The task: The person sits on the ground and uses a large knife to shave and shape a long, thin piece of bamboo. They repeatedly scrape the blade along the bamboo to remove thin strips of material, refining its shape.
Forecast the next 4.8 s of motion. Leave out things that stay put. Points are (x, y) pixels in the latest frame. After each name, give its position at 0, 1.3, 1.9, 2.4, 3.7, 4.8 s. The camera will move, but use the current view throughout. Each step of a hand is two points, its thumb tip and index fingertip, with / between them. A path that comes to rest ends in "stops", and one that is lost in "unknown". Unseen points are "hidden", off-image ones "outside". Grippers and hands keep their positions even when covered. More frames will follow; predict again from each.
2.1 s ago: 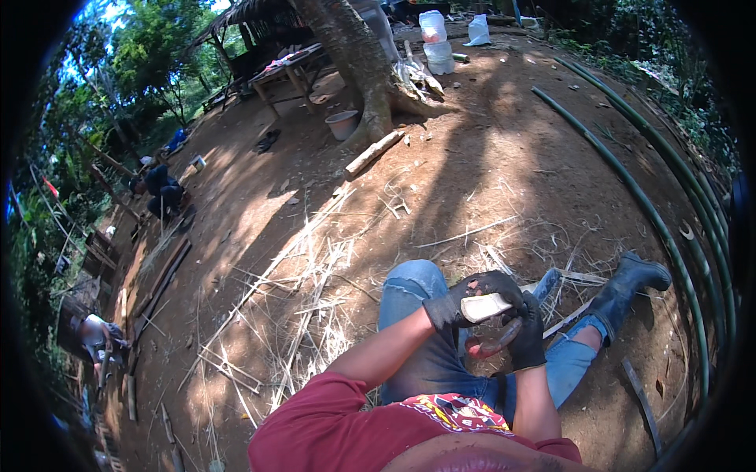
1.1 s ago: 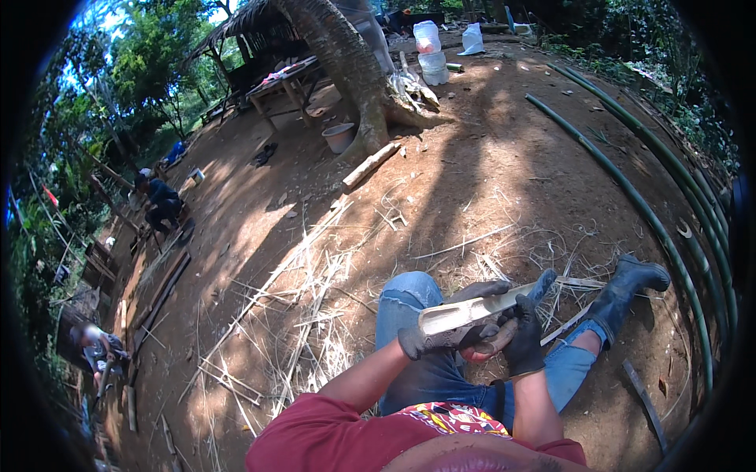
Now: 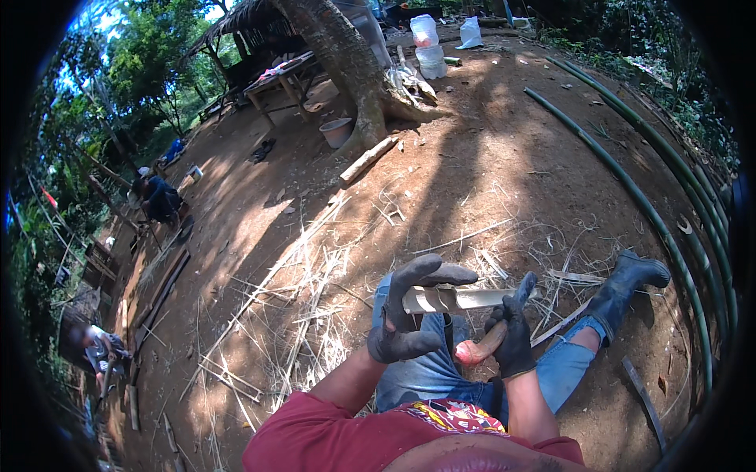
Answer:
split bamboo strip: (461, 300) (463, 249) (437, 251) (427, 258) (435, 262) (445, 261)
large knife with wooden handle: (515, 307) (507, 283) (489, 297) (492, 297) (500, 306) (520, 285)
left hand: (435, 324)/(440, 256) (485, 296)/(489, 283) (410, 227)/(426, 222) (401, 228)/(423, 202) (420, 234)/(430, 214) (387, 262)/(397, 229)
right hand: (510, 300)/(506, 308) (486, 298)/(485, 295) (468, 307)/(468, 307) (474, 302)/(470, 305) (483, 307)/(482, 303) (519, 278)/(508, 273)

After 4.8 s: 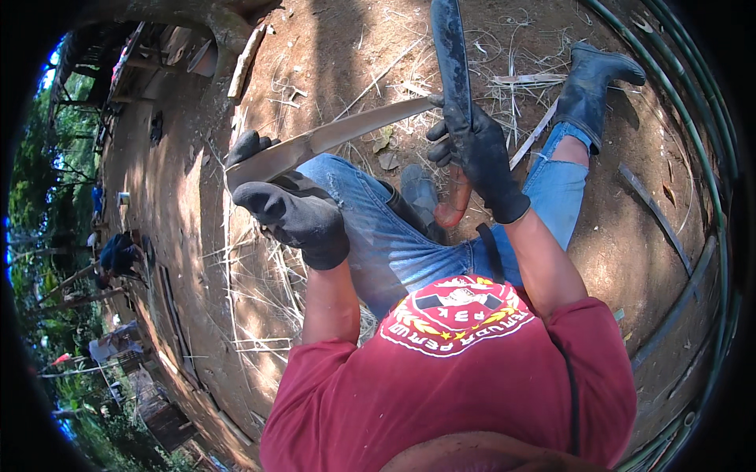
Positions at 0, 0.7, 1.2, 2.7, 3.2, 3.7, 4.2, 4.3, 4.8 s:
split bamboo strip: (331, 135) (374, 190) (422, 197) (382, 167) (371, 137) (366, 138) (366, 144) stops
large knife with wooden handle: (458, 112) (451, 131) (513, 122) (427, 124) (490, 117) (463, 105) (452, 102) (462, 99) (454, 99)
left hand: (240, 199)/(242, 141) (359, 220)/(334, 213) (393, 251)/(374, 253) (304, 234)/(284, 242) (244, 224)/(252, 198) (226, 214)/(250, 191) (230, 228)/(254, 206) (233, 228)/(257, 207) (242, 232)/(264, 209)
right hand: (452, 106)/(436, 102) (442, 150)/(436, 136) (507, 126)/(498, 108) (444, 145)/(451, 138) (483, 111)/(479, 115) (460, 94)/(461, 113) (449, 94)/(454, 110) stops

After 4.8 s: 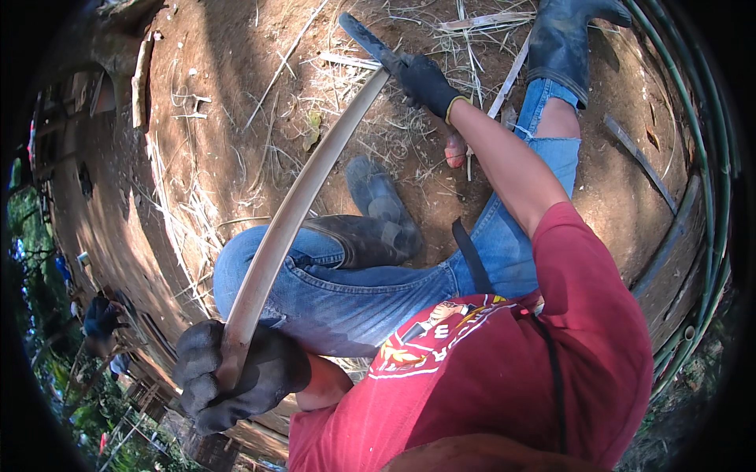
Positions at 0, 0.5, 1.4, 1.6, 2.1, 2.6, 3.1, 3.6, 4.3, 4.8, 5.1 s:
split bamboo strip: (291, 215) (291, 225) (273, 238) (287, 243) (292, 270) (290, 365) (305, 343) (280, 364) (309, 365) (296, 379) (307, 381)
large knife with wooden handle: (391, 63) (394, 65) (275, 172) (383, 76) (386, 73) (325, 152) (301, 224) (277, 263) (319, 201) (290, 285) (317, 242)
left hand: (212, 425)/(213, 386) (225, 436)/(222, 388) (198, 416)/(184, 347) (205, 445)/(193, 386) (210, 443)/(167, 435) (245, 460)/(170, 435) (257, 463)/(176, 427) (240, 454)/(158, 427) outside/(171, 447) (272, 471)/(182, 452) outside/(185, 457)
right hand: (385, 57)/(397, 75) (384, 59)/(396, 79) (294, 180)/(327, 169) (380, 72)/(397, 97) (376, 73)/(395, 90) (332, 178)/(360, 165) (318, 253)/(344, 221) (306, 299)/(328, 256) (321, 257)/(356, 220) (317, 303)/(341, 257) (328, 280)/(374, 237)

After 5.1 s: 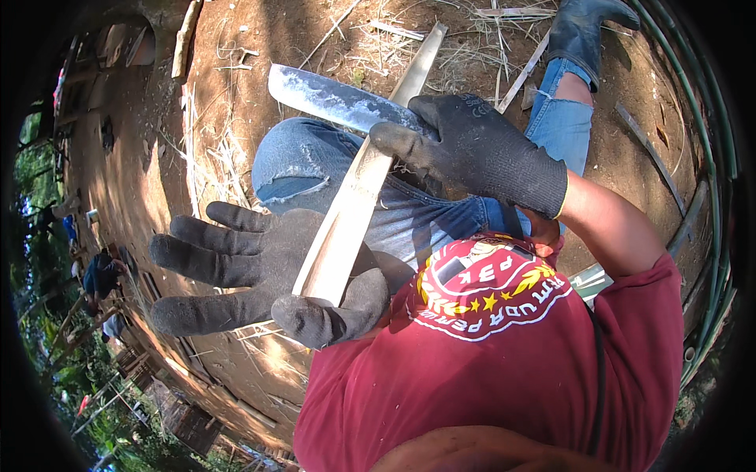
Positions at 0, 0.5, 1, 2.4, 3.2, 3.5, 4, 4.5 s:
large knife with wooden handle: (376, 117) (381, 96) (350, 151) (371, 128) (371, 116) (363, 130) (356, 132) (357, 124)
left hand: (278, 324)/(150, 308) (284, 323)/(147, 308) (296, 313)/(145, 291) unknown
right hand: (384, 139)/(422, 133) (382, 128)/(411, 127) (388, 165)/(386, 133) (380, 163)/(402, 150) (378, 142)/(401, 137) (370, 162)/(397, 152) (372, 173)/(388, 149) (383, 155)/(379, 123)

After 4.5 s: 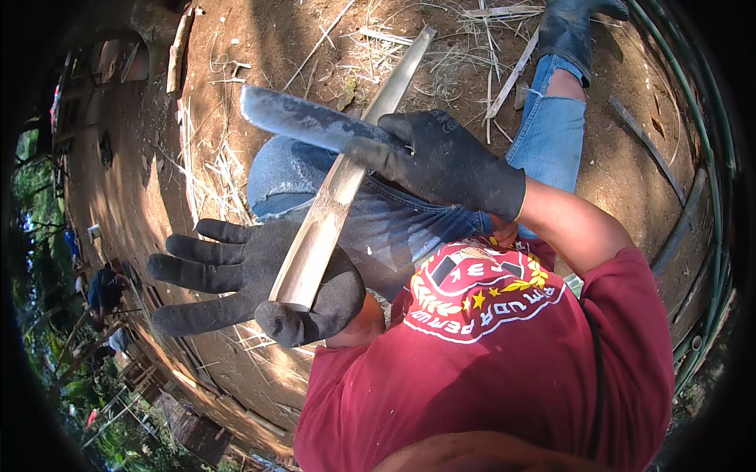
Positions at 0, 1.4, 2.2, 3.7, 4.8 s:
split bamboo strip: (343, 184) (341, 197) (346, 179) (359, 95) (343, 105)
large knife with wooden handle: (348, 135) (331, 160) (340, 140) (383, 79) (398, 60)
left hand: (263, 321)/(154, 305) (273, 349)/(147, 305) (267, 319)/(136, 298) (185, 292)/(207, 236) (162, 280)/(209, 277)
right hand: (374, 164)/(370, 132) (357, 189)/(370, 151) (366, 177)/(373, 147) (405, 108)/(401, 82) (417, 78)/(412, 66)

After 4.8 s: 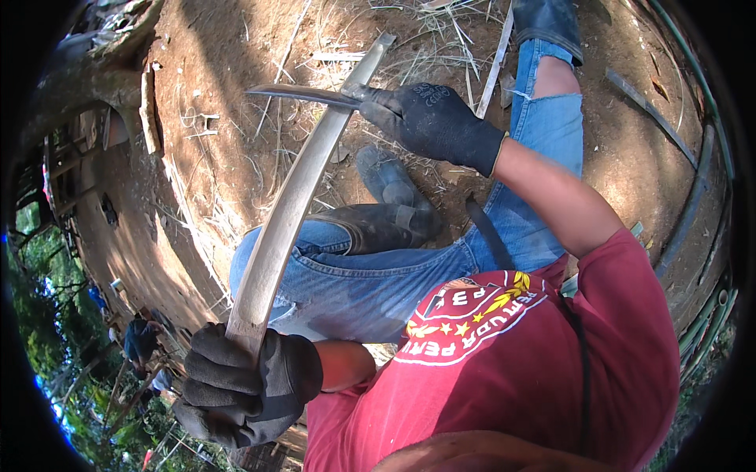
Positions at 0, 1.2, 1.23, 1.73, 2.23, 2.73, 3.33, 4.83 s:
split bamboo strip: (289, 210) (302, 201) (304, 194) (305, 201) (311, 181) (300, 225) (296, 242) (309, 237)
large knife with wooden handle: (348, 101) (401, 44) (413, 42) (261, 304) (295, 225) (250, 301) (390, 56) (250, 314)
left hand: (198, 429)/(228, 419) (220, 453)/(255, 431) (221, 453)/(256, 430) (224, 446)/(260, 425) (223, 455)/(254, 435) (243, 448)/(262, 442) (251, 467)/(270, 449) (262, 467)/(287, 448)
right hand: (374, 120)/(367, 101) (405, 64)/(407, 51) (408, 62)/(411, 50) (319, 321)/(265, 279) (347, 241)/(306, 191) (306, 315)/(246, 265) (403, 76)/(399, 61) (308, 311)/(268, 251)

